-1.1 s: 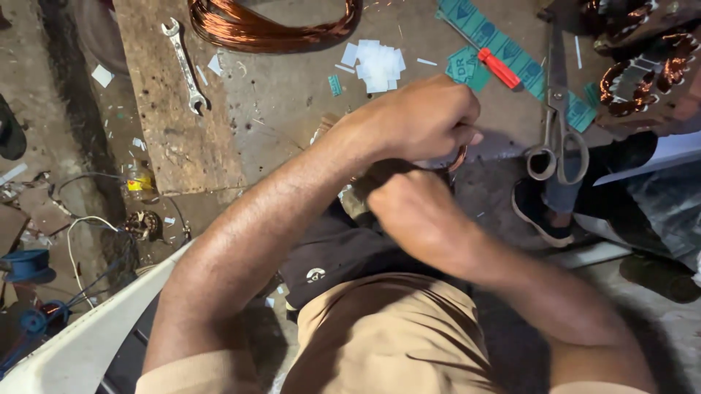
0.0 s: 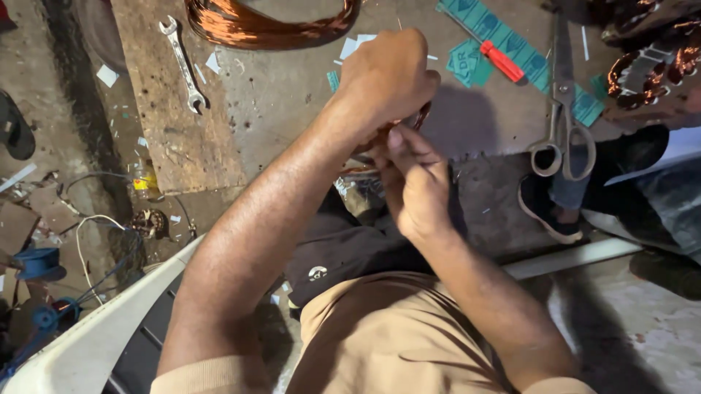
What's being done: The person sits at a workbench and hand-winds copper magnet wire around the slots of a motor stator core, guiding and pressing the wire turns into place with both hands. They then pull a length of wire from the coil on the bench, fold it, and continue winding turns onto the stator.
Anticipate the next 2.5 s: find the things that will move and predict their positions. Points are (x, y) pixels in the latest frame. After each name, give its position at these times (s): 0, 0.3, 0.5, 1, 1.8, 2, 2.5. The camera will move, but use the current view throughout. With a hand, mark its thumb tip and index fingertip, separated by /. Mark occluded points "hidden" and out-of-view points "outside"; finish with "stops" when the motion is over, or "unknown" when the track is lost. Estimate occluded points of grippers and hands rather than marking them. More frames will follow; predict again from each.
motor stator core: (356, 161) (356, 166) (322, 159) stops
small copper wire coil: (407, 123) (410, 127) (385, 143) (363, 147) (350, 141) stops
left hand: (426, 81)/(407, 68) (467, 36)/(437, 44) outside/(301, 22) (305, 160)/(302, 158) (307, 163)/(314, 157) stops
right hand: (396, 138)/(379, 130) (389, 146)/(381, 119) (364, 176)/(361, 156) (342, 183)/(338, 169) (336, 179)/(338, 167) (334, 179)/(338, 169) (336, 184)/(336, 173)

